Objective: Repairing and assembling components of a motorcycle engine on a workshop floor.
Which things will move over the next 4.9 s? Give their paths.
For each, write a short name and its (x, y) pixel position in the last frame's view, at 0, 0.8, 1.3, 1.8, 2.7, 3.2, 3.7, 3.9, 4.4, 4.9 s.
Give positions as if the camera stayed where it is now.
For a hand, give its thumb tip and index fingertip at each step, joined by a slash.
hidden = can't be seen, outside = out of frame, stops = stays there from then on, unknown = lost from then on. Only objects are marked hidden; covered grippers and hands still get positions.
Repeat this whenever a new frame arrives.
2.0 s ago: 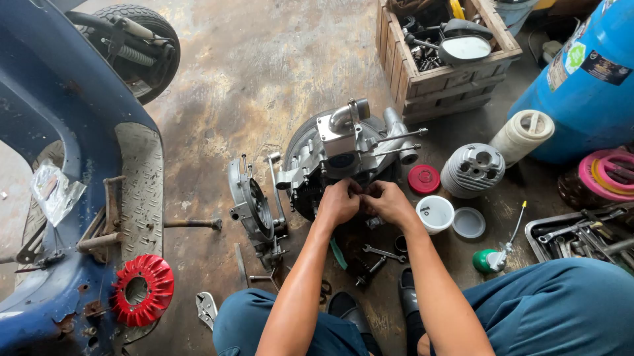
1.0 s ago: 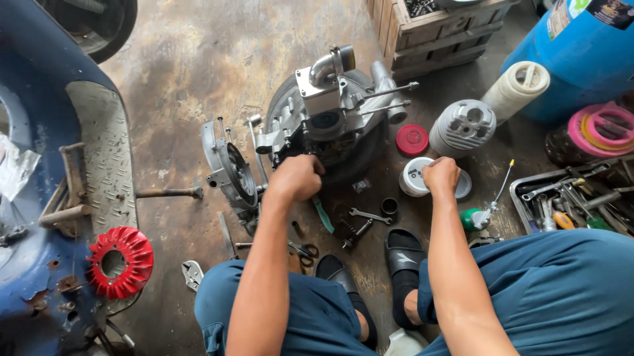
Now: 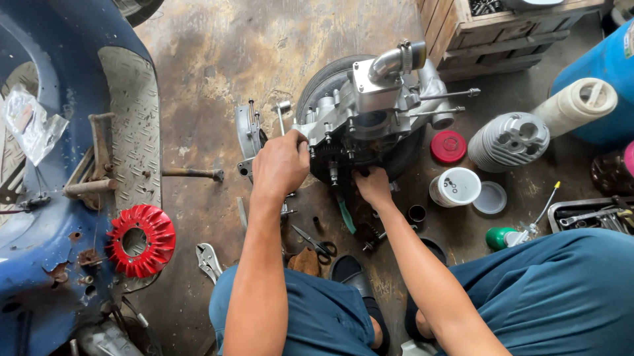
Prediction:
left hand: (303, 146)/(305, 146) (307, 148)/(310, 148) (315, 143)/(316, 139) (358, 128)/(349, 139) (344, 127)/(351, 142) (352, 127)/(350, 141) (361, 141)/(349, 133) (360, 139)/(351, 136) (356, 134)/(351, 144) (355, 125)/(357, 138)
right hand: (356, 172)/(363, 175) (354, 170)/(366, 173) (358, 173)/(369, 177) (391, 146)/(380, 152) (375, 130)/(365, 135) (362, 132)/(352, 125) (365, 130)/(353, 131) (364, 130)/(352, 130) (365, 126)/(355, 128) (367, 127)/(359, 131)

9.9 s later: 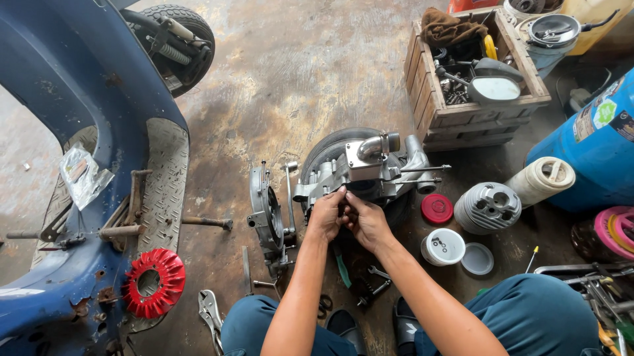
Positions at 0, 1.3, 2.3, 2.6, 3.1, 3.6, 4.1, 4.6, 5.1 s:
small metal stud bolt: hidden hidden (363, 195) (362, 199) (361, 205) (360, 210) (362, 209) (362, 209) hidden
left hand: (345, 189)/(348, 198) (342, 189)/(345, 199) (360, 194)/(363, 183) (353, 196)/(364, 198) (356, 201)/(361, 201) (353, 205)/(361, 204) stops
right hand: (347, 194)/(349, 202) (347, 194)/(351, 204) (369, 196)/(365, 192) (368, 207)/(367, 197) (364, 211)/(360, 203) (359, 217)/(355, 209) (363, 217)/(357, 208) (364, 217)/(362, 210) (385, 223)/(382, 215)

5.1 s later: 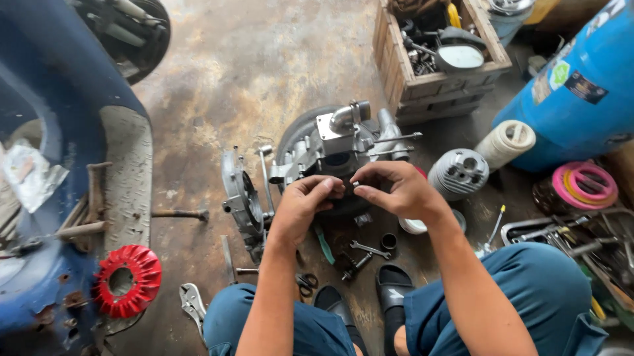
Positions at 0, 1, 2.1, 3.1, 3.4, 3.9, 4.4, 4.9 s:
left hand: (329, 181)/(338, 180) (258, 154)/(267, 152) (295, 161)/(300, 157) (302, 160)/(303, 160) stops
right hand: (359, 194)/(355, 187) (413, 212)/(425, 207) (309, 169)/(299, 178) stops

